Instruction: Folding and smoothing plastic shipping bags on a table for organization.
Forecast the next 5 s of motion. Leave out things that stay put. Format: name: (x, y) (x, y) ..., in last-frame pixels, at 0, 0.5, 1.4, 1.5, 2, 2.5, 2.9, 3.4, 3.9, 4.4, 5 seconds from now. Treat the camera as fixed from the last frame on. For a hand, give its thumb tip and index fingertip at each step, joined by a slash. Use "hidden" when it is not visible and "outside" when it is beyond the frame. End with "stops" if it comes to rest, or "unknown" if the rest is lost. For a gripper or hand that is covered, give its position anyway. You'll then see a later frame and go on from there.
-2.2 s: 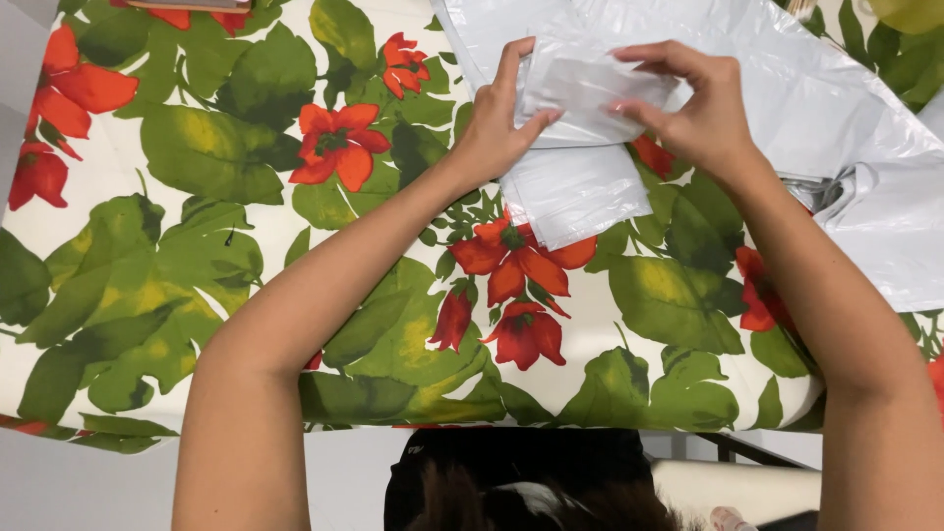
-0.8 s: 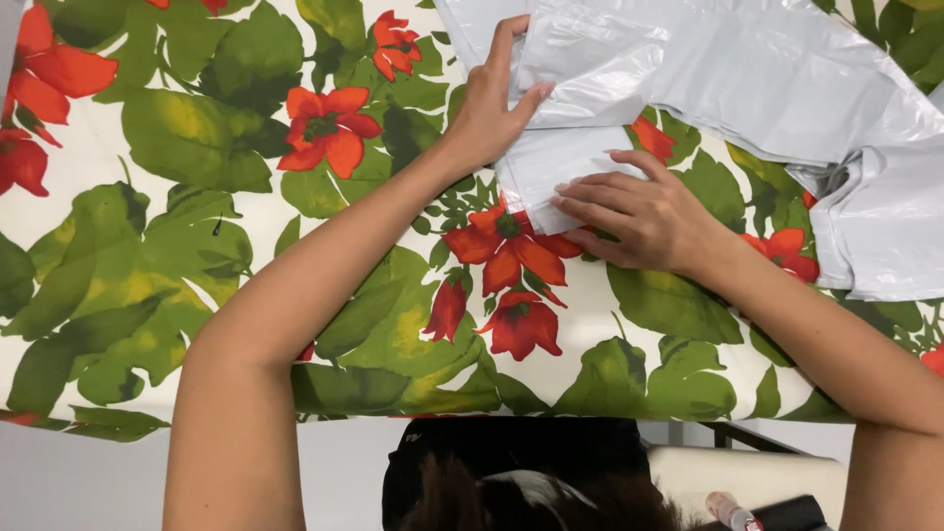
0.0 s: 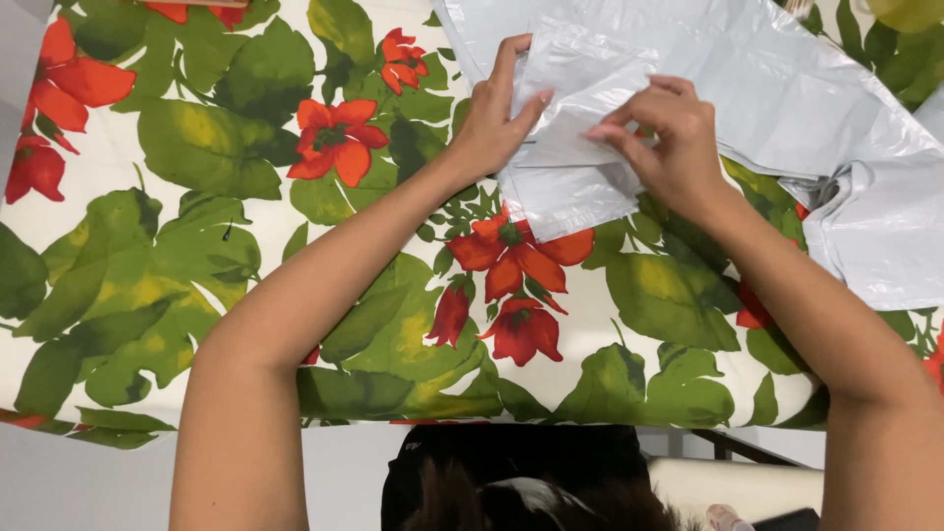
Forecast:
right hand: (588, 133)/(603, 137) (578, 44)/(610, 65) (575, 220)/(567, 196) (579, 214)/(568, 190) (590, 131)/(597, 127) (588, 48)/(603, 58) (557, 236)/(541, 195) (574, 231)/(554, 207) (577, 240)/(562, 211) (571, 237)/(558, 212) (557, 233)/(543, 224)

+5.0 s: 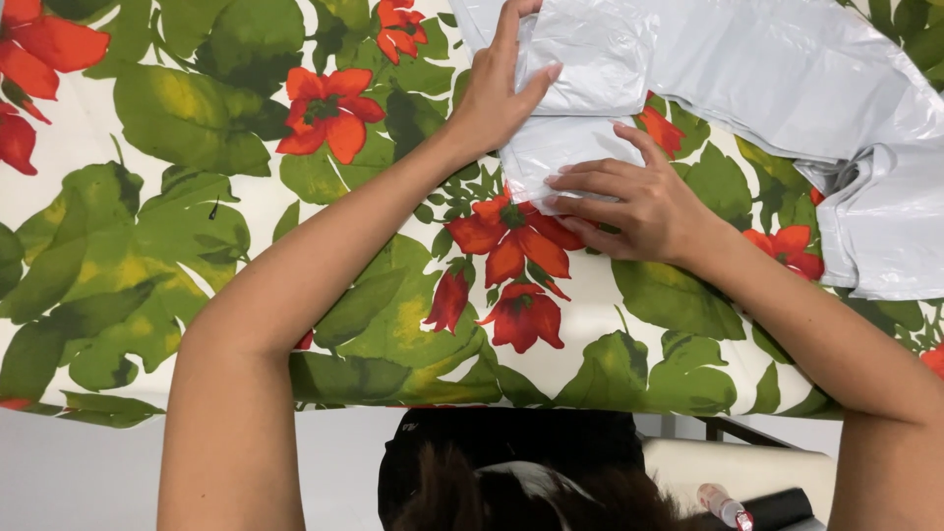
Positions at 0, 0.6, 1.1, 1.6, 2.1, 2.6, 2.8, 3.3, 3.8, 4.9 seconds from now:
stack of small white plastic shipping bags: (577, 114) (576, 115) (577, 113) (585, 108) (588, 113) (589, 116) (589, 112) (580, 98) (569, 83) (547, 73)
left hand: (558, 63)/(547, 13) (558, 62)/(546, 10) (558, 63)/(546, 14) (559, 66)/(548, 8) (562, 66)/(549, 8) (553, 56)/outside (549, 38)/(570, 18) (565, 52)/(523, 75) (545, 22)/(530, 49) outside/(444, 28)
right hand: (563, 217)/(549, 208) (553, 225)/(543, 208) (574, 185)/(566, 176) (583, 144)/(608, 130) (593, 91)/(602, 110) (576, 79)/(600, 52) (580, 24)/(595, 5) (640, 11)/outside (654, 107)/(663, 87) (638, 182)/(632, 151)

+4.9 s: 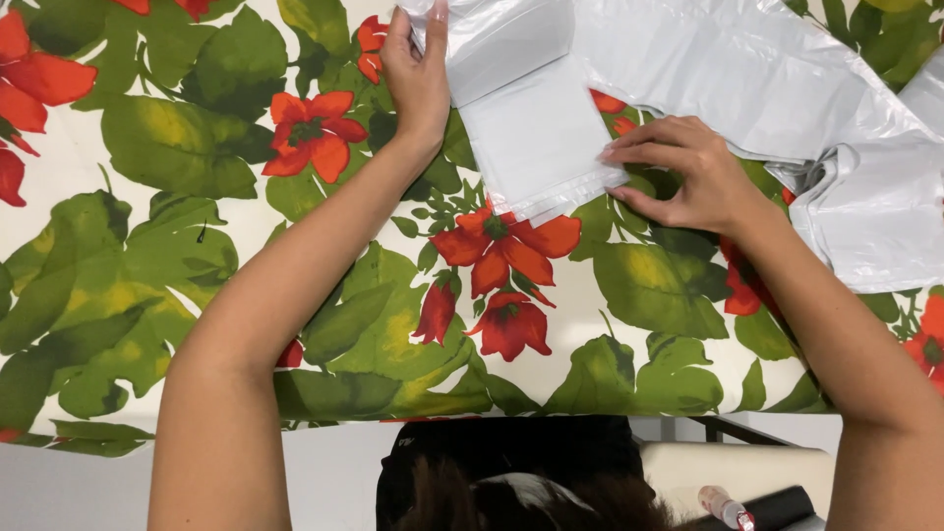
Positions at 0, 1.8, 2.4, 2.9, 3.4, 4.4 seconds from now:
left hand: (437, 8)/(419, 53) (481, 22)/(447, 58) (480, 24)/(443, 62) (468, 17)/(446, 61) (486, 24)/(443, 68) (480, 20)/(441, 66)
right hand: (613, 191)/(605, 162) (528, 96)/(527, 56) (572, 178)/(558, 171) (564, 54)/(568, 58) (540, 21)/outside (595, 141)/(583, 135)

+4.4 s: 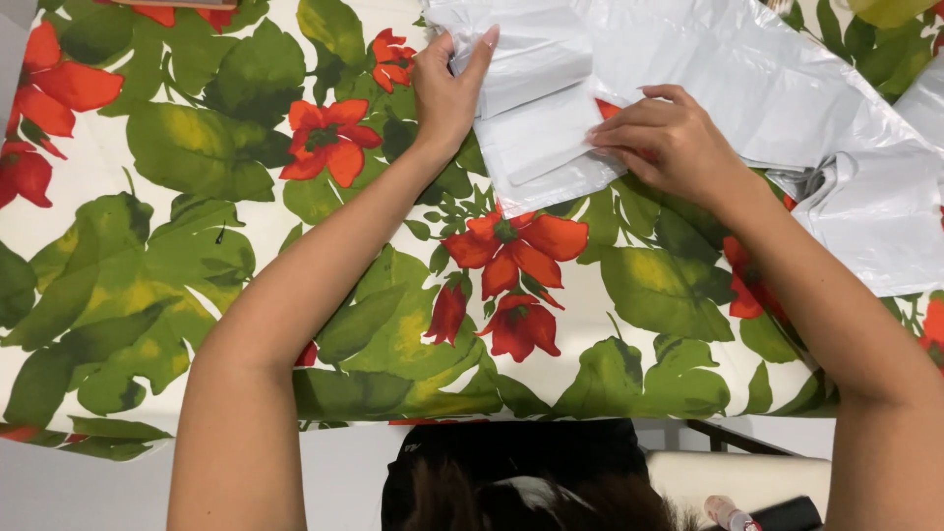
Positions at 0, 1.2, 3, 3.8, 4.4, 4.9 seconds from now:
left hand: (493, 33)/(456, 76) (502, 42)/(454, 79) (516, 46)/(472, 86) (508, 51)/(468, 86) (505, 49)/(470, 86) (514, 49)/(463, 83)
right hand: (603, 148)/(591, 143) (581, 40)/(591, 22) outside (549, 190)/(532, 162) (551, 73)/(573, 75) unknown

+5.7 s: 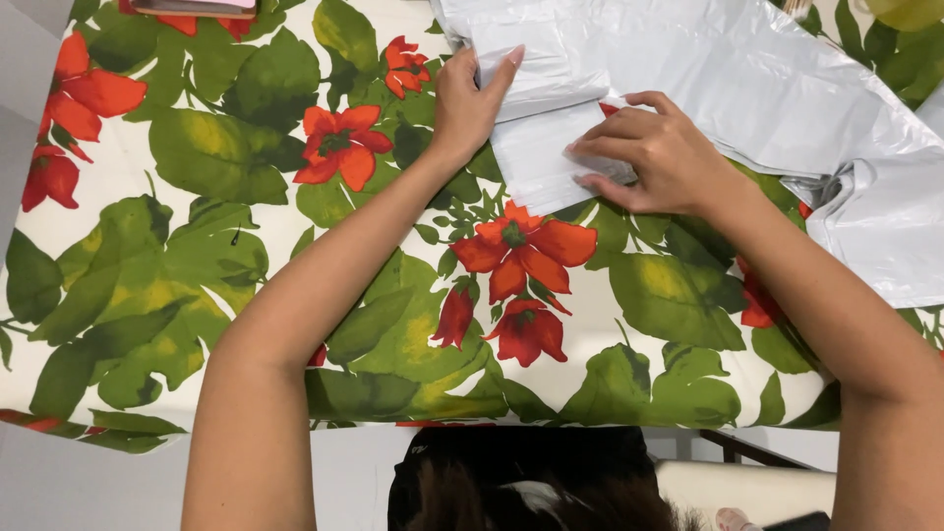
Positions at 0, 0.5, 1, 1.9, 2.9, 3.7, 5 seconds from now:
right hand: (583, 178)/(572, 155) (582, 186)/(568, 156) (578, 106)/(594, 103) (654, 177)/(637, 170) (610, 165)/(593, 155) (596, 106)/(599, 117) unknown

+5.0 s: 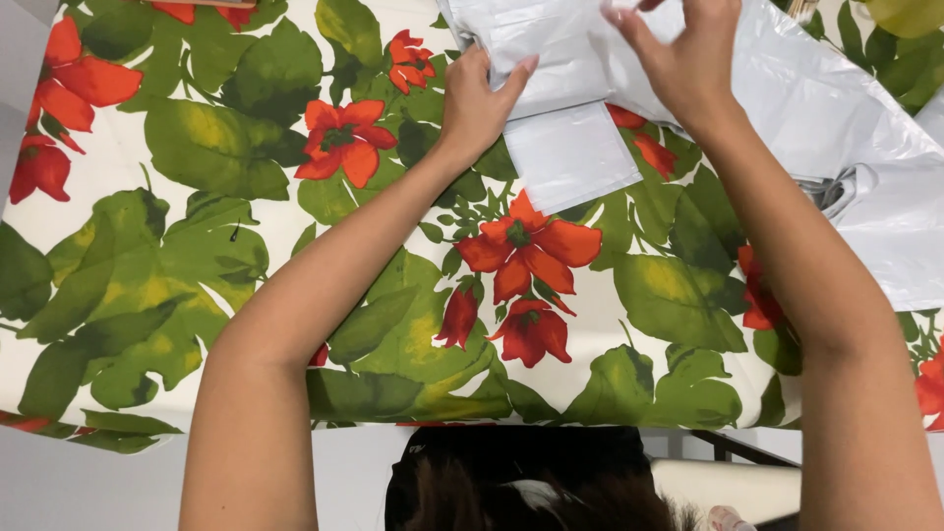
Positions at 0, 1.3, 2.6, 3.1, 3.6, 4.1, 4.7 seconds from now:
stack of small white plastic shipping bags: (558, 106) (558, 108) (563, 107) (564, 107) (564, 107) (567, 107) (600, 81)
left hand: (534, 60)/(488, 92) (531, 59)/(489, 89) (521, 60)/(524, 61) (529, 45)/(492, 87) (543, 64)/(508, 89) (541, 63)/(498, 92) (585, 106)/(578, 88)

